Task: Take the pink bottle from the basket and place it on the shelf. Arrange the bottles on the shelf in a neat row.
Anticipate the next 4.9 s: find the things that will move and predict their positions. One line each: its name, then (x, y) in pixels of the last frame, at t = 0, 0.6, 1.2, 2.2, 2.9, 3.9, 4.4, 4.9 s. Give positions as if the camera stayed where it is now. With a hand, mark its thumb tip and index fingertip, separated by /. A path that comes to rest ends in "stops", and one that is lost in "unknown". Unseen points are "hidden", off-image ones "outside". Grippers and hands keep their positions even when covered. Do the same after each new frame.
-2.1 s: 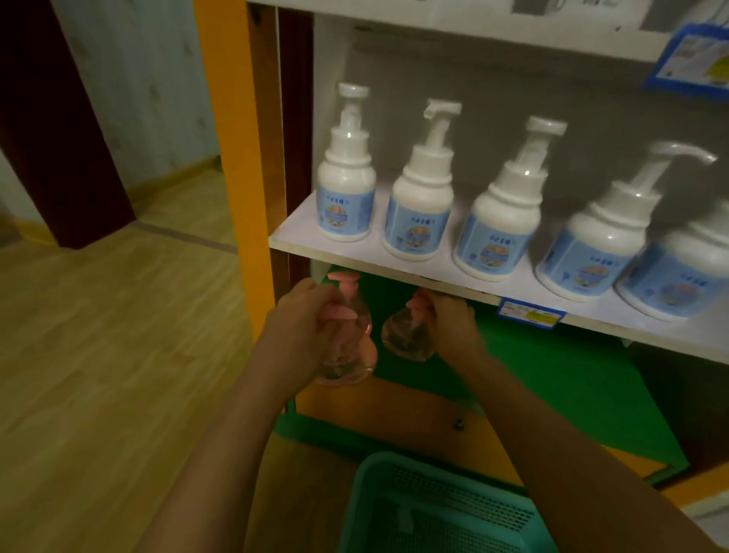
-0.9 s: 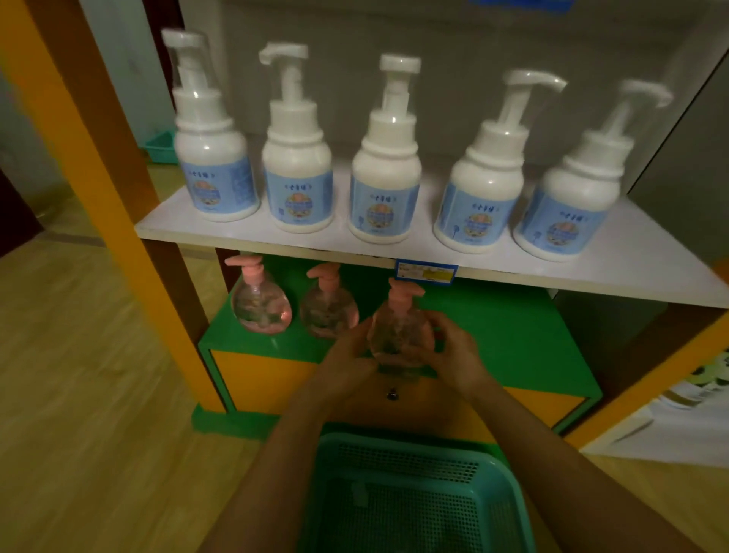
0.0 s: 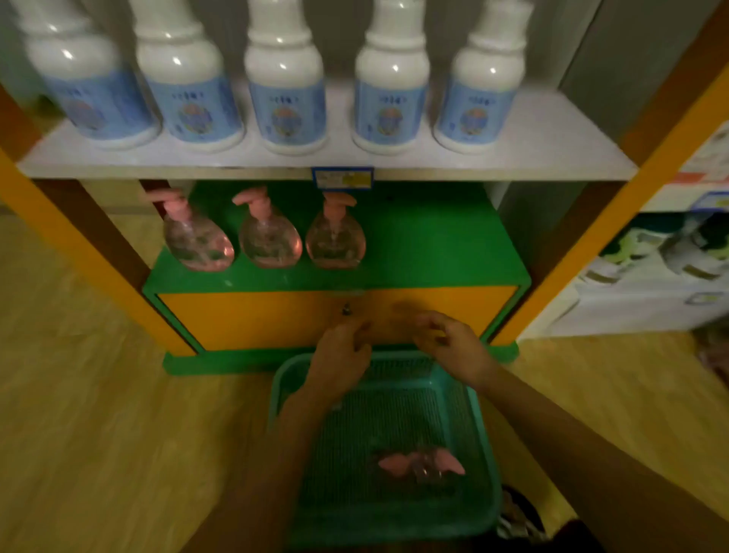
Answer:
clear pink pump bottle: (434, 463) (433, 463) (448, 413) (386, 237) (407, 217) stops
clear pink pump bottle: (410, 466) (415, 471) (404, 437) (327, 275) (394, 274) (473, 230) (470, 224) hidden
left hand: (365, 344)/(371, 317) (396, 478)/(408, 456) (406, 436)/(406, 393) (328, 245)/(334, 206) (404, 230)/(404, 207) (455, 196)/(456, 210) (431, 206)/(458, 213) outside
right hand: (419, 342)/(411, 318) (437, 465)/(439, 445) (458, 375)/(456, 371) (392, 211)/(388, 199) (407, 296)/(398, 244) (467, 249)/(468, 215) (474, 226)/(464, 214) outside

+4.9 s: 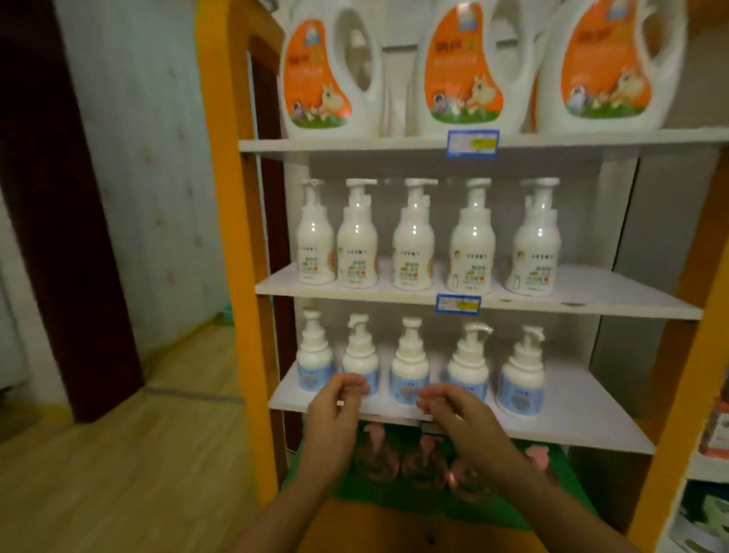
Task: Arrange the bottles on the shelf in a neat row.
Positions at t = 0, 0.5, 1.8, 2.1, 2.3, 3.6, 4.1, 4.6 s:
white pump bottle with fruit print: (358, 246) (358, 246) (358, 246) (372, 242) stops
white pump bottle with fruit print: (413, 247) (413, 247) (413, 247) (413, 247) (413, 247) (431, 245) stops
left hand: (359, 384)/(372, 382) (302, 260)/(299, 240) (311, 263)/(310, 241) (371, 268)/(369, 254) (358, 280)/(366, 263) (421, 279)/(421, 268) (428, 279)/(419, 265) (432, 267)/(433, 238)
right hand: (427, 397)/(416, 398) (326, 275)/(320, 248) (374, 277)/(377, 250) (360, 267)/(374, 253) (384, 281)/(389, 258) (421, 282)/(436, 262) (425, 279)/(436, 263) (500, 283)/(505, 258)

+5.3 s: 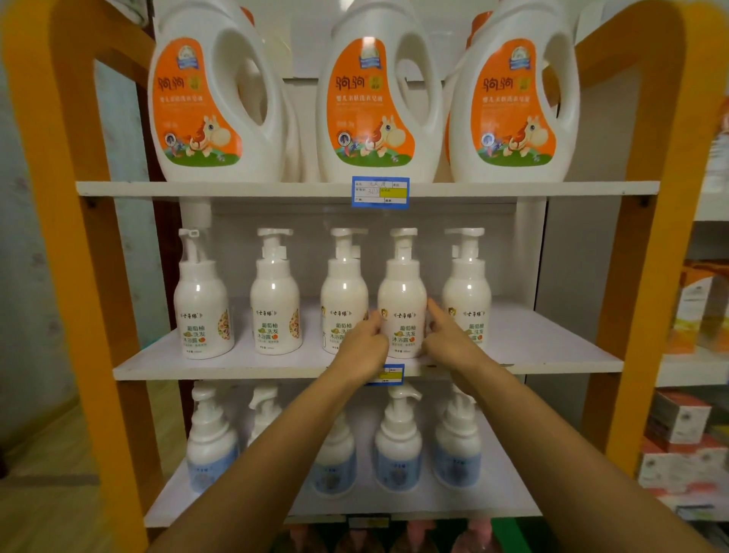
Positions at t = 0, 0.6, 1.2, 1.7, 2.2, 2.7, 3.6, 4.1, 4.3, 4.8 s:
white pump bottle with fruit print: (467, 300) (467, 300) (467, 300) (471, 303) (482, 304) stops
white pump bottle with blue label: (264, 420) (264, 420) (264, 420) (264, 420) (264, 420) (264, 420) (265, 454) (270, 448) stops
left hand: (378, 337)/(390, 328) (400, 334)/(406, 324) (441, 333)/(453, 301) (465, 337)/(470, 317) (478, 339)/(475, 312) (388, 383)/(413, 386) (238, 485)/(246, 448) unknown
right hand: (417, 346)/(406, 305) (430, 350)/(417, 303) (494, 333)/(482, 322) (501, 350)/(485, 315) (509, 345)/(498, 312) (462, 364)/(448, 361) (266, 499)/(276, 462) unknown

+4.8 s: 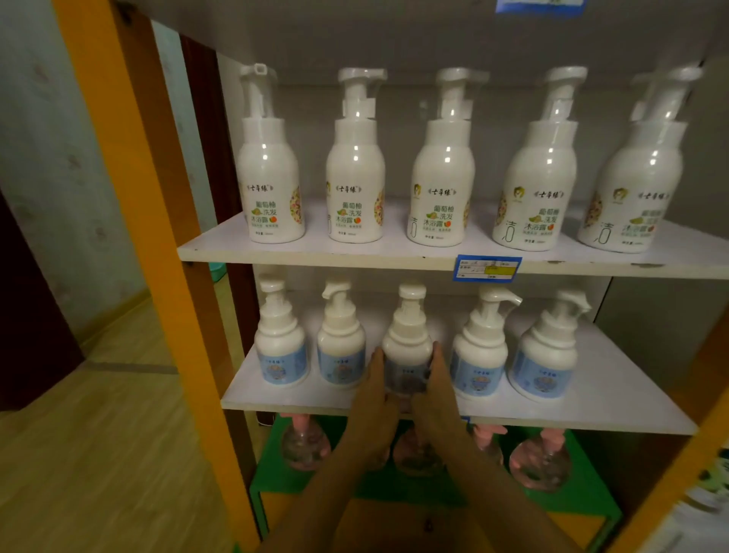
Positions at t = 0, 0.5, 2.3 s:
left hand: (398, 382)/(384, 339) (415, 380)/(381, 337) (489, 383)/(468, 347)
right hand: (402, 375)/(431, 341) (406, 367)/(432, 335) (518, 393)/(508, 357)

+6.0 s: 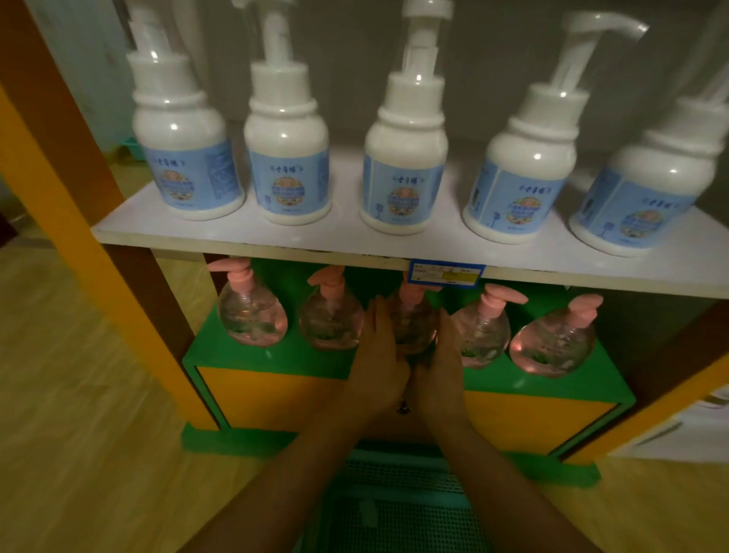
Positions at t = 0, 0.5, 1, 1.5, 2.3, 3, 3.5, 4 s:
clear pink pump bottle: (480, 331) (480, 331) (480, 331) (492, 335) (503, 332) (495, 331) stops
clear pink pump bottle: (554, 342) (554, 342) (554, 342) (554, 342) (554, 342) (575, 340) (572, 340) (580, 341)
left hand: (397, 346)/(379, 290) (402, 348)/(393, 296) (399, 348)/(398, 298) (485, 344)/(470, 300) (489, 360)/(474, 303) (578, 353)/(565, 309) (556, 367)/(559, 313) (566, 364)/(568, 313)

